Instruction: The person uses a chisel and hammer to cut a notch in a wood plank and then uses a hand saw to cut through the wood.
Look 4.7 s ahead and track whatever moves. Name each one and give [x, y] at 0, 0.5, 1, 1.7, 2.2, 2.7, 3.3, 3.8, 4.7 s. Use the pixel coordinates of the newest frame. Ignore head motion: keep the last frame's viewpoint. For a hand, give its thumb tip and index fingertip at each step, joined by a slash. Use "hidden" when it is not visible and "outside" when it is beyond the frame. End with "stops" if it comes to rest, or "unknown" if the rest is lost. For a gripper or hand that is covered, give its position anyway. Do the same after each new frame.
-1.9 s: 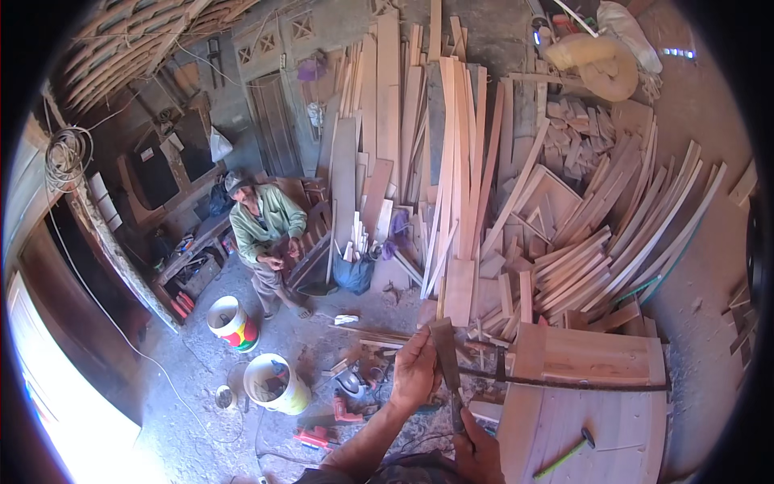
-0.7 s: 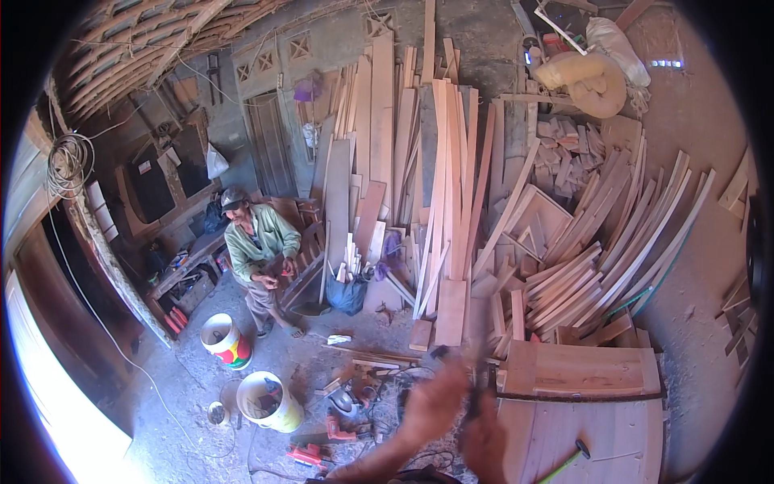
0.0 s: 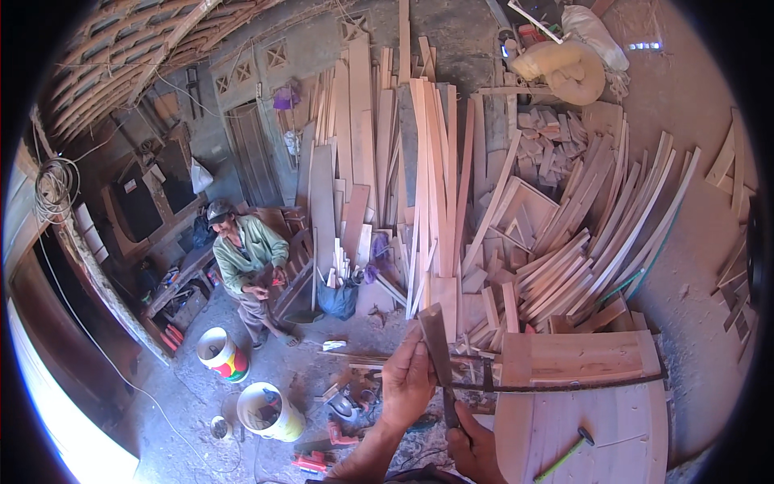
wide chisel with wooden handle: [445, 380] [466, 365] [455, 360] [438, 386] [463, 352] [478, 347] [430, 385] [471, 348] [454, 353]
thin wooden dowel: [426, 321] [411, 337] [437, 355] [416, 319] [406, 341] [460, 366] [406, 324] [409, 348] [435, 362]
left hand: [421, 346]/[430, 326] [405, 336]/[416, 317] [435, 372]/[443, 354] [410, 332]/[420, 314] [400, 336]/[407, 318] [448, 379]/[459, 376] [401, 334]/[407, 316] [401, 337]/[412, 324] [430, 381]/[435, 360]
right hand: [452, 430]/[457, 399] [470, 425]/[480, 391] [466, 411]/[479, 380] [450, 436]/[453, 403] [472, 411]/[479, 377] [472, 405]/[481, 374] [445, 437]/[443, 410] [477, 407]/[483, 376] [453, 409]/[463, 380]

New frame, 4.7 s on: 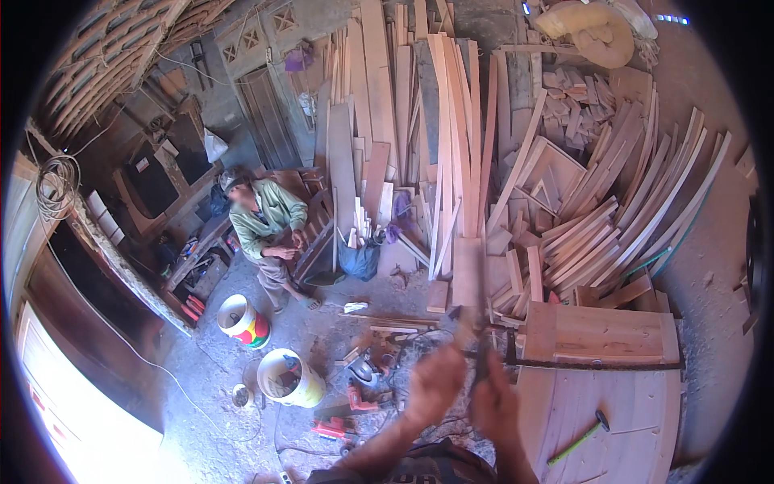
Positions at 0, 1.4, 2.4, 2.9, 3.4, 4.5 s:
wide chisel with wooden handle: [480, 327] [453, 351] [470, 326] [441, 359] [471, 334] [498, 310]
thin wooden dowel: [460, 339] [428, 318] [453, 340] [416, 308] [423, 335] [451, 342]
left hand: [453, 360]/[460, 337] [433, 317]/[431, 296] [452, 366]/[461, 342] [414, 313]/[419, 295] [420, 327]/[429, 308] [449, 356]/[452, 337]
right hand: [476, 389]/[488, 358] [463, 408]/[468, 378] [472, 385]/[481, 353] [456, 414]/[459, 380] [479, 392]/[483, 361] [492, 374]/[499, 341]

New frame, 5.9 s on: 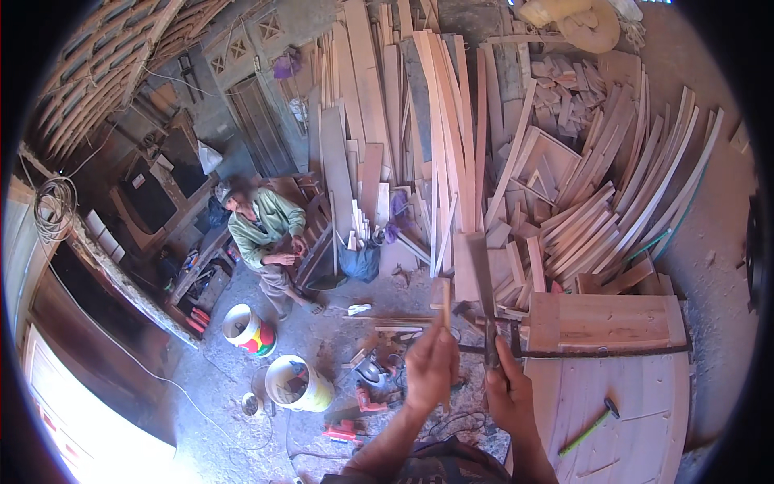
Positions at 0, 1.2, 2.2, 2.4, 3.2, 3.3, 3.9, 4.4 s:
wide chisel with wooden handle: [489, 312] [469, 349] [495, 320] [467, 351] [467, 357] [466, 355] [463, 359] [539, 375]
thin wooden dowel: [446, 339] [447, 331] [452, 339] [441, 318] [447, 304] [447, 302] [450, 329] [467, 343]
left hand: [445, 334]/[447, 313] [452, 324]/[456, 302] [453, 331]/[460, 313] [437, 312]/[442, 291] [445, 313]/[449, 292] [444, 316]/[446, 294] [451, 325]/[455, 302] [465, 336]/[470, 313]
right hand: [489, 377]/[498, 344] [481, 400]/[487, 369] [494, 382]/[502, 353] [482, 406]/[487, 374] [474, 414]/[482, 385] [470, 413]/[479, 384] [459, 416]/[476, 387] [518, 414]/[548, 399]

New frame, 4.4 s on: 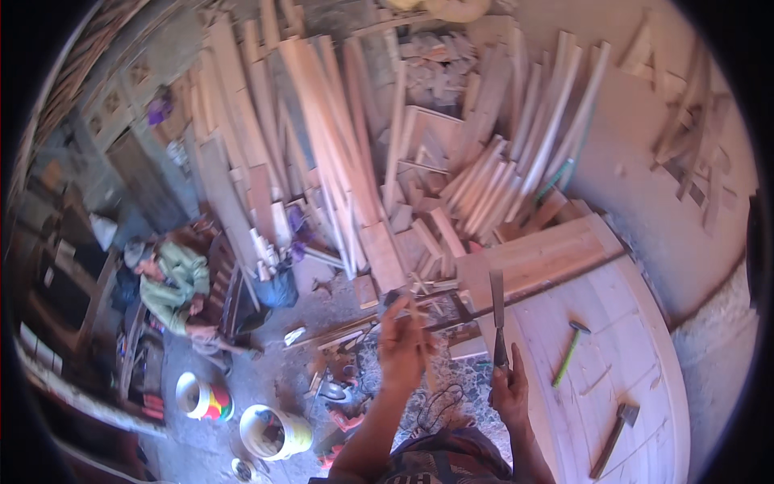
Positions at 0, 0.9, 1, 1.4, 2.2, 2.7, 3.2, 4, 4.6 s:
wide chisel with wooden handle: [498, 329] [592, 372] [595, 367] stops
thin wooden dowel: [418, 329] [540, 243] [556, 228] [591, 220] [603, 229] [611, 233] stops
green-handled hammer: [568, 352] [568, 352] [568, 352] [566, 357] [566, 356] [634, 255] [627, 226] stops
left hand: [414, 323]/[408, 301] [528, 248]/[526, 249] [550, 239]/[547, 240] [591, 231]/[590, 232] [601, 241]/[601, 241] [607, 246]/[605, 246] stops
right hand: [497, 372]/[516, 346] [567, 402]/[578, 400] [575, 392]/[591, 387] [551, 369]/[566, 360] [552, 369]/[566, 363] [623, 274]/[637, 262] [624, 250]/[631, 228] stops

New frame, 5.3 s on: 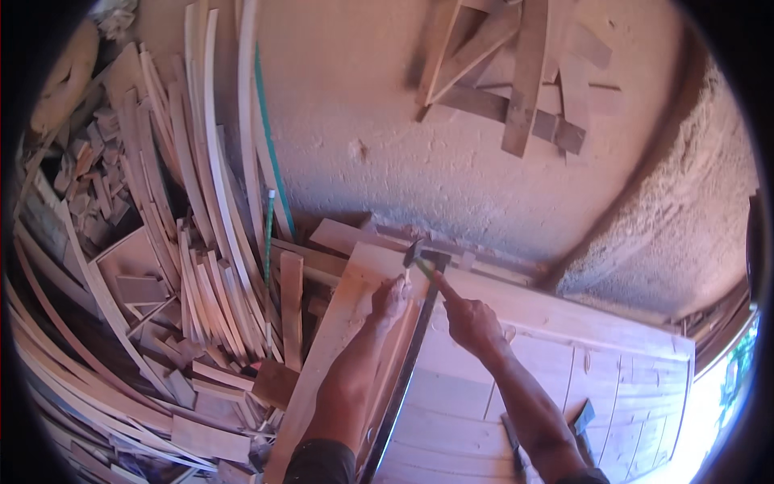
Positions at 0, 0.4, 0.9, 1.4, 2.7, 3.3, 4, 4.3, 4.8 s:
wide chisel with wooden handle: [515, 450] [515, 450] [515, 450] [515, 450] [462, 298] [457, 295] [360, 285] [340, 296] [352, 294]
green-handled hammer: [432, 276] [440, 252] [435, 280] [526, 445] [505, 427] [523, 372] [526, 351] [464, 313] [349, 269]
left hand: [408, 283]/[405, 282] [411, 285]/[407, 284] [409, 283]/[405, 283] [388, 311]/[381, 294] [472, 301]/[470, 297] [467, 293]/[466, 292] [377, 278]/[360, 270] [344, 285]/[330, 288] [357, 284]/[340, 285]
right hand: [458, 312]/[441, 273] [453, 297]/[452, 251] [454, 315]/[444, 277] [522, 455]/[527, 453] [496, 433]/[494, 428] [526, 375]/[523, 365] [526, 359]/[531, 336] [465, 328]/[463, 295] [367, 281]/[338, 267]

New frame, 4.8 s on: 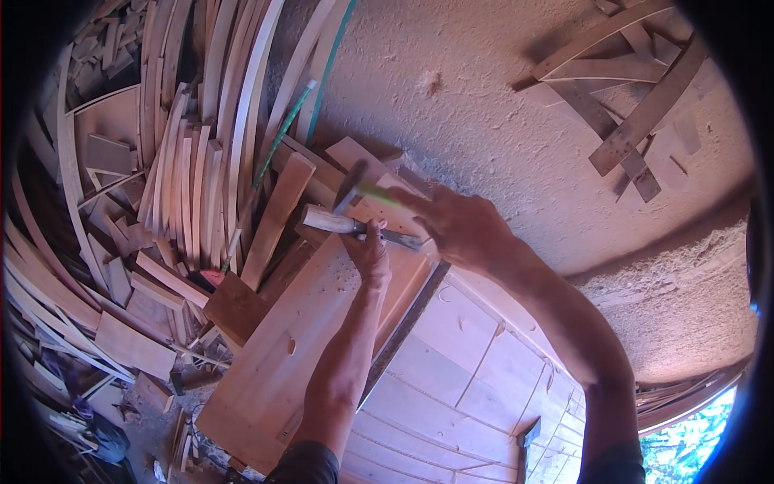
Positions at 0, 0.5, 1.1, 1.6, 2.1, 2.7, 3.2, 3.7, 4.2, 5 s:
wide chisel with wooden handle: [363, 229] [367, 230] [438, 219] [426, 251] [441, 412] [532, 440] [573, 477] outside outside outside
thin wooden dowel: [428, 241] hidden hidden [429, 260] [445, 400] [459, 480] outside outside outside outside
green-handled hammer: [399, 200] [324, 201] [519, 340] [473, 421] [463, 410] stops
left hand: [375, 221]/[351, 214] [381, 219]/[361, 212] [459, 218]/[444, 217] [426, 252]/[423, 247] [438, 415]/[448, 405] outside outside outside outside outside
right hand: [423, 222]/[395, 191] [352, 193]/[319, 182] [511, 352]/[521, 332] [469, 427]/[469, 412] [465, 445]/[437, 434] [501, 470]/[493, 455] outside/[550, 480] outside outside outside

